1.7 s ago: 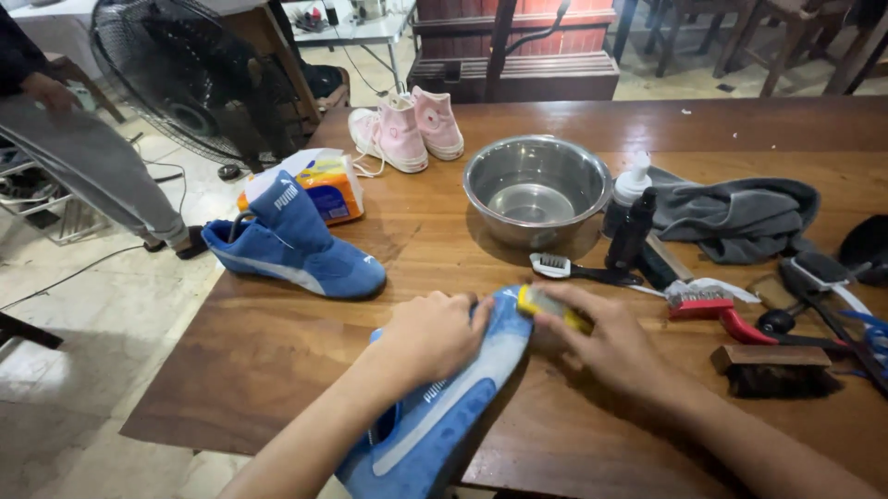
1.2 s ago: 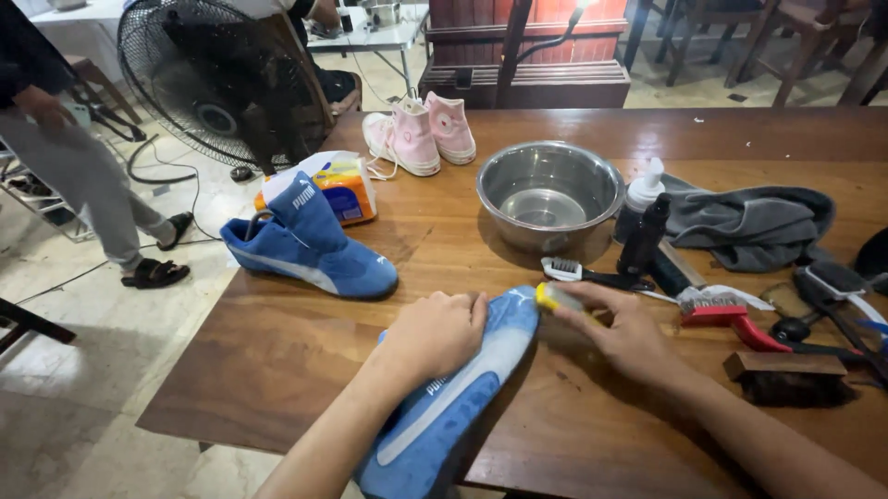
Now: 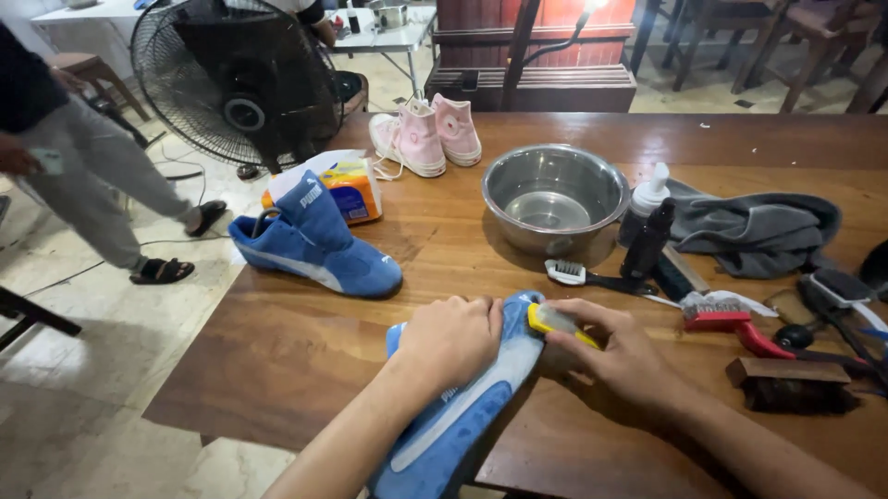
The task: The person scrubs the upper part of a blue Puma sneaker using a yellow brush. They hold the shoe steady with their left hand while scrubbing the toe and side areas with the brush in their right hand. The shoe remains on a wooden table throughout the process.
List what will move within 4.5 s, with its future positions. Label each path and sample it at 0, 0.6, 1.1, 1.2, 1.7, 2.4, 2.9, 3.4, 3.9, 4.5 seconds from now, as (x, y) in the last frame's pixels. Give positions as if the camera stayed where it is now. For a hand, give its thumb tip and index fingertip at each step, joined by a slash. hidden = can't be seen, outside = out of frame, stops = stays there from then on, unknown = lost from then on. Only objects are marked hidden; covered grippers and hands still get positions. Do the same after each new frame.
yellow scrub brush: (559, 326) (565, 325) (564, 328) (563, 328) (567, 312) (558, 305) (556, 310) (562, 301) (551, 320) (563, 296)
blue Puma sneaker: (455, 402) (467, 407) (473, 411) (473, 411) (462, 395) (463, 369) (468, 362) (475, 368) (478, 377) (480, 377)
left hand: (501, 303)/(483, 324) (513, 312)/(488, 325) (523, 318)/(492, 322) (523, 320)/(491, 322) (507, 307)/(485, 321) (510, 302)/(494, 314) (503, 299)/(490, 314) (505, 305)/(502, 311) (505, 313)/(491, 325) (503, 313)/(491, 327)
right hand: (545, 333)/(530, 316) (561, 339)/(549, 309) (558, 344)/(548, 313) (559, 343)/(549, 311) (564, 327)/(554, 291) (556, 314)/(541, 278) (551, 325)/(543, 289) (556, 311)/(549, 280) (544, 326)/(532, 311) (557, 304)/(547, 279)

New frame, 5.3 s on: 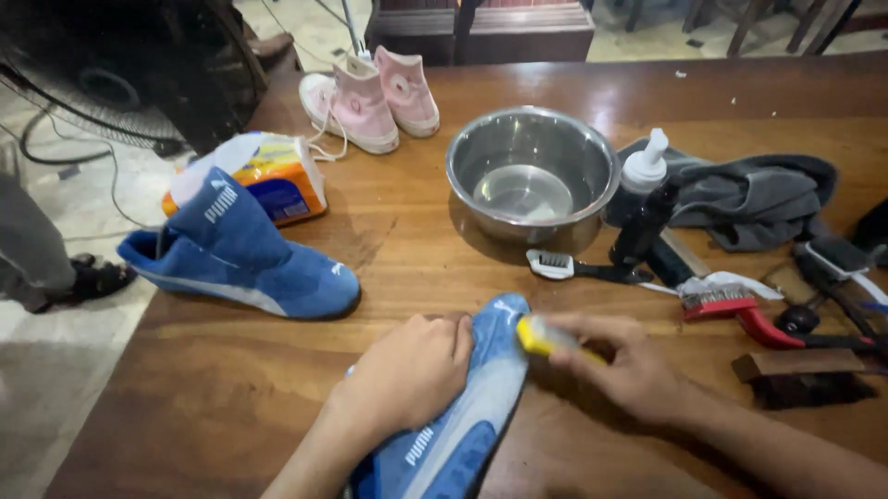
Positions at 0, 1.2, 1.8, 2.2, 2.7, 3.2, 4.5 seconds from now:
yellow scrub brush: (554, 341) (555, 315) (553, 297) (550, 340) (552, 305) (549, 332) (553, 315)
right hand: (553, 357)/(538, 322) (556, 327)/(540, 295) (556, 311)/(546, 286) (546, 357)/(533, 318) (552, 319)/(535, 289) (542, 346)/(521, 318) (549, 331)/(532, 291)

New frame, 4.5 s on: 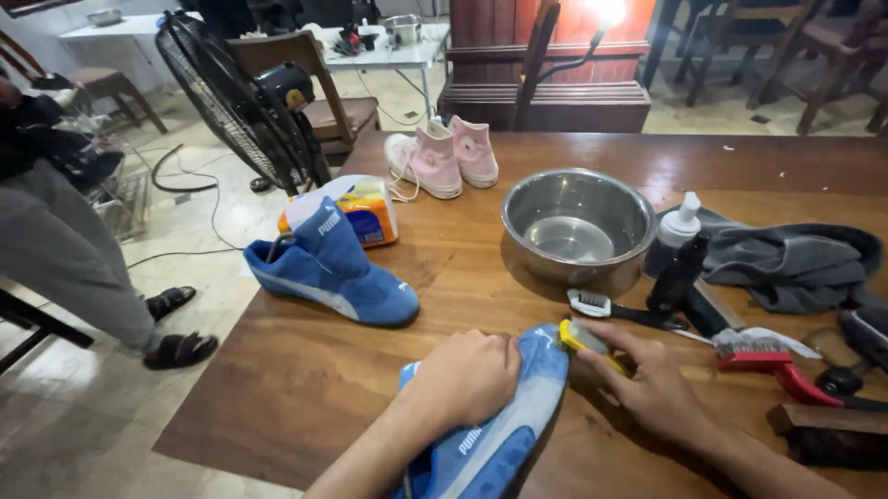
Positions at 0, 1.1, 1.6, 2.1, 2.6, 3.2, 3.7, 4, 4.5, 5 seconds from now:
yellow scrub brush: (588, 342) (577, 372) (585, 362) (592, 352) (600, 347) (594, 340) (587, 366) (587, 367) (592, 357) (593, 360)
blue Puma sneaker: (486, 424) (478, 446) (485, 446) (486, 448) (488, 451) (483, 450) (477, 446) (473, 443) stops
left hand: (513, 351)/(500, 367) (524, 351)/(504, 367) (532, 351)/(506, 370) (534, 349)/(504, 366) (537, 355)/(509, 370) (530, 350)/(506, 370) (526, 347)/(504, 366) (522, 343)/(501, 363) (518, 345)/(497, 367) (516, 348)/(494, 370)
right hand: (583, 356)/(571, 321) (577, 389)/(564, 350) (584, 379)/(570, 341) (581, 360)/(570, 321) (590, 355)/(579, 324) (592, 349)/(585, 320) (581, 371)/(574, 341) (580, 377)/(574, 347) (583, 374)/(579, 341) (586, 372)/(574, 341)

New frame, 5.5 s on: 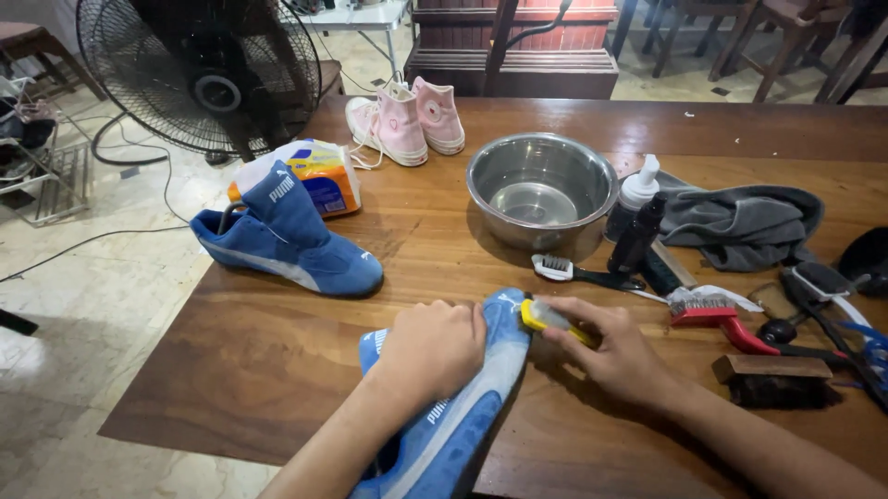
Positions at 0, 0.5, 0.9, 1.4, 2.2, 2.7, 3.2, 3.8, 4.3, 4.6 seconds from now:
blue Puma sneaker: (444, 406) (457, 411) (459, 414) (464, 414) (465, 415) (460, 411) (453, 409) stops
left hand: (485, 307)/(463, 334) (496, 314)/(474, 339) (498, 317)/(474, 331) (504, 319)/(479, 328) (507, 323)/(481, 327) (502, 320)/(476, 328) (495, 318)/(472, 330) stops
right hand: (543, 327)/(534, 294) (546, 335)/(534, 299) (545, 338)/(533, 307) (553, 311)/(545, 281) (548, 334)/(538, 305) (548, 319)/(539, 288) (550, 315)/(540, 282) (549, 321)/(542, 293) (544, 350)/(534, 320) (537, 341)/(528, 310)

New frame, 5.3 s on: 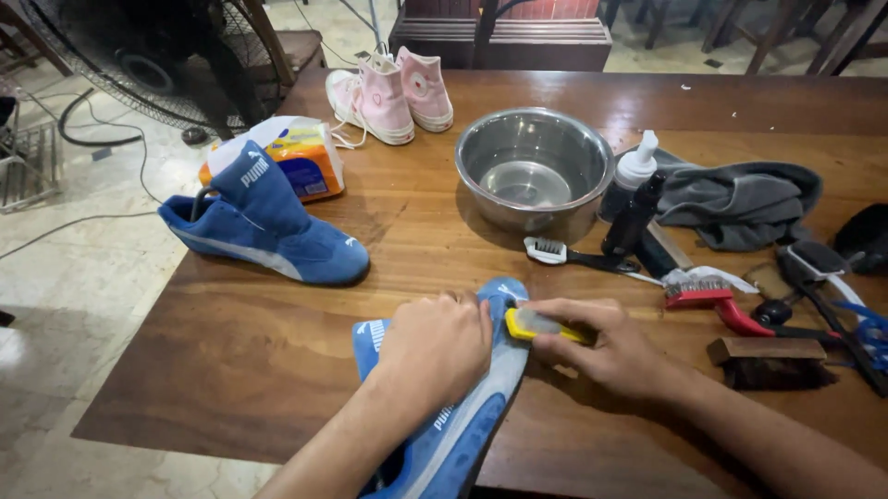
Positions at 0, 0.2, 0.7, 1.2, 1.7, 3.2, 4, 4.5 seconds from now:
yellow scrub brush: (540, 326) (546, 309) (550, 301) (540, 329) (549, 298) (547, 300) (541, 322) (551, 292)
right hand: (529, 332)/(517, 298) (534, 332)/(524, 296) (543, 318)/(533, 283) (533, 338)/(519, 305) (548, 315)/(535, 285) (537, 311)/(532, 281) (535, 320)/(525, 292) (543, 299)/(534, 268)

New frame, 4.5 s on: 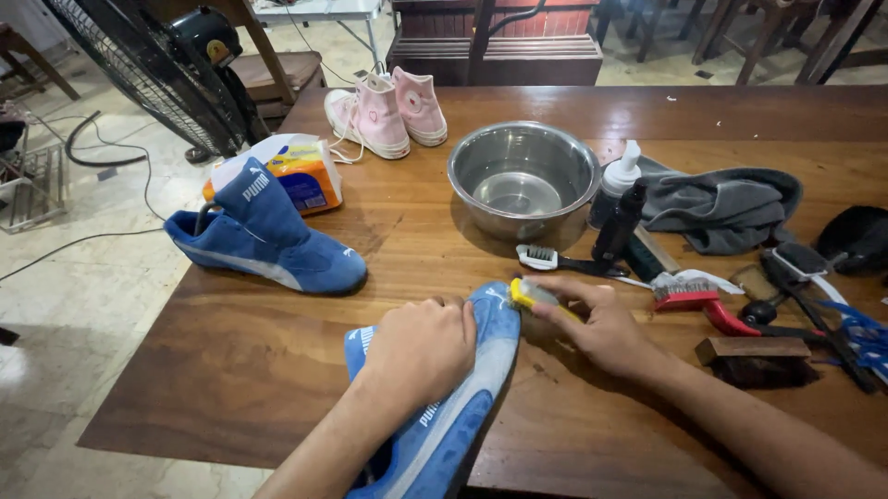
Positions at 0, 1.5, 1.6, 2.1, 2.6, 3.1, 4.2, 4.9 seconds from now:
yellow scrub brush: (538, 297) (530, 327) (533, 297) (530, 324) (532, 290) (527, 322) (538, 310) (527, 325)
right hand: (531, 304)/(522, 274) (522, 334)/(510, 305) (529, 307)/(522, 278) (527, 314)/(517, 283) (529, 300)/(527, 272) (527, 322)/(518, 296) (524, 318)/(517, 290) (516, 335)/(509, 304)

